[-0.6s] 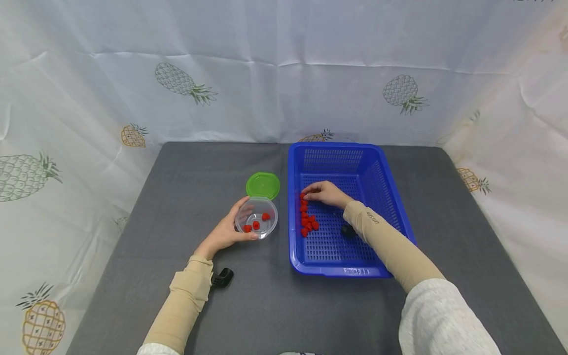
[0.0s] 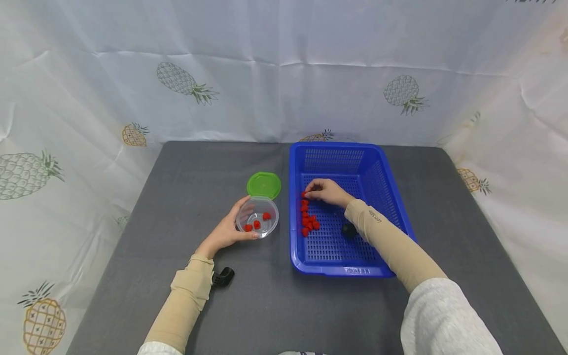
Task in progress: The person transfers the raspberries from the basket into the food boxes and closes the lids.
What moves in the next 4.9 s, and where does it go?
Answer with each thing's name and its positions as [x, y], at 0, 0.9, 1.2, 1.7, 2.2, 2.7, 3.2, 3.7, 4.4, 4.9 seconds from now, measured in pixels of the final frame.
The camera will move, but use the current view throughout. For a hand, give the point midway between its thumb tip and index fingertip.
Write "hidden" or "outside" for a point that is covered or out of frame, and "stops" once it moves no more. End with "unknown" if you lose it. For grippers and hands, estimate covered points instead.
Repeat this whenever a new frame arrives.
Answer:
red raspberry: [304, 195] [306, 181] [304, 178] [289, 178] [273, 179] [258, 186] [250, 193] [250, 204] [255, 216] [255, 216]
right hand: [305, 196] [306, 179] [304, 176] [289, 177] [273, 178] [258, 185] [250, 193] [251, 203] stops

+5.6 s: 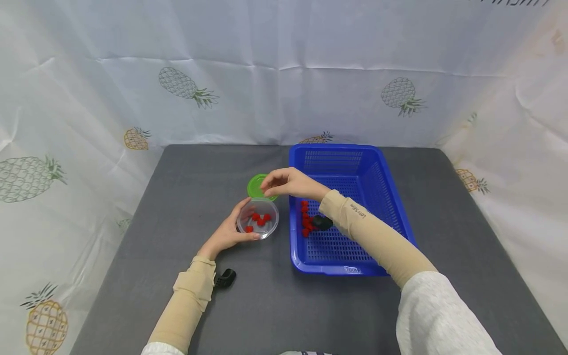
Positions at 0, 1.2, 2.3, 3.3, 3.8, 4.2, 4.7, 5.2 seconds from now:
red raspberry: [304, 204] [304, 204] [304, 202] [302, 196] [304, 190] [305, 184] [298, 180] [283, 178]
right hand: [262, 192] [305, 189] [303, 202] [302, 196] [304, 190] [305, 185] [299, 180] [282, 178]

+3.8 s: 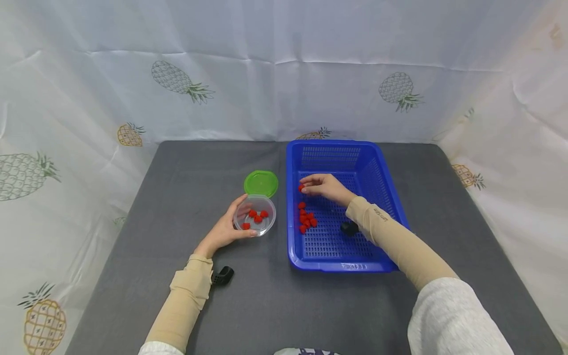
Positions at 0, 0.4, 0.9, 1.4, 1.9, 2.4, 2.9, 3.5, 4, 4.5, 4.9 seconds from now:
red raspberry: [302, 187] [303, 181] [296, 177] [280, 175] [261, 182] [250, 190] [246, 198] [247, 203] [251, 221] stops
right hand: [301, 187] [303, 182] [296, 177] [279, 175] [260, 182] [248, 191] [244, 201] [245, 205] [246, 205] [245, 205] [248, 199]

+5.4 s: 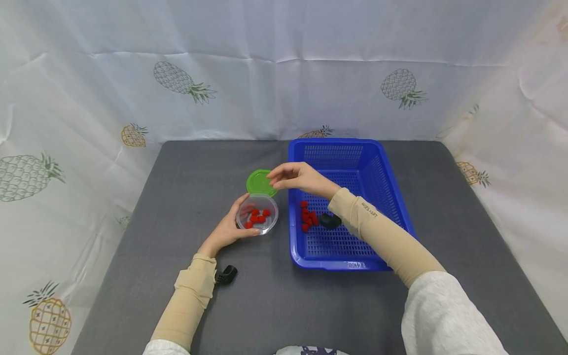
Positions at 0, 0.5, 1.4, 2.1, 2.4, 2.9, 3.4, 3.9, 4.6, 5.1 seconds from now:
red raspberry: [304, 204] [304, 204] [304, 204] [304, 205] [303, 205] [303, 203] [305, 200] [304, 195] [298, 182] [283, 179]
right hand: [270, 183] [294, 183] [306, 200] [304, 208] [305, 209] [305, 207] [306, 203] [304, 197] [300, 186] [284, 182]

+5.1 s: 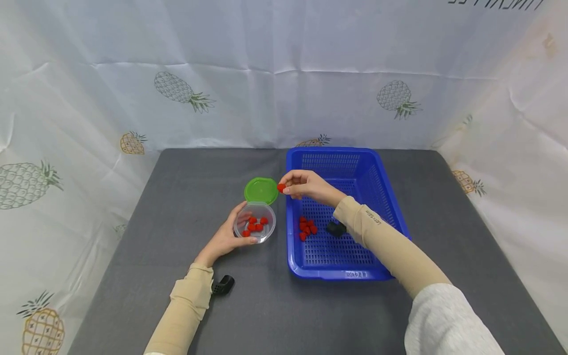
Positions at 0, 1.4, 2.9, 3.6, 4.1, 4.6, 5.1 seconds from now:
red raspberry: [281, 187] [246, 194] [257, 220] stops
right hand: [282, 190] [245, 196] [250, 212] [247, 211] [253, 204] [276, 195] [295, 199]

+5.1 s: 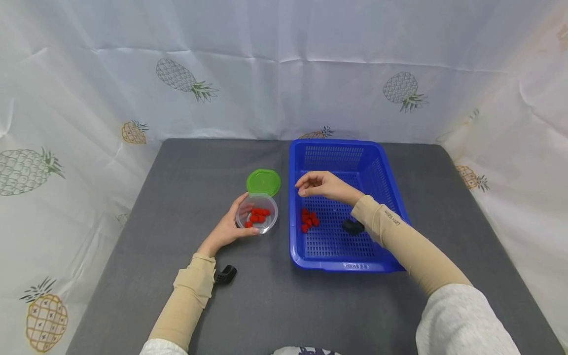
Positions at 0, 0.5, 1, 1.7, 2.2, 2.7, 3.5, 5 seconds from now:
red raspberry: [304, 211] [304, 211] [304, 211] [305, 209] [304, 205] [304, 194] [289, 182] [248, 198]
right hand: [298, 192] [304, 202] [305, 208] [305, 212] [304, 206] [304, 195] [288, 184] [247, 201]

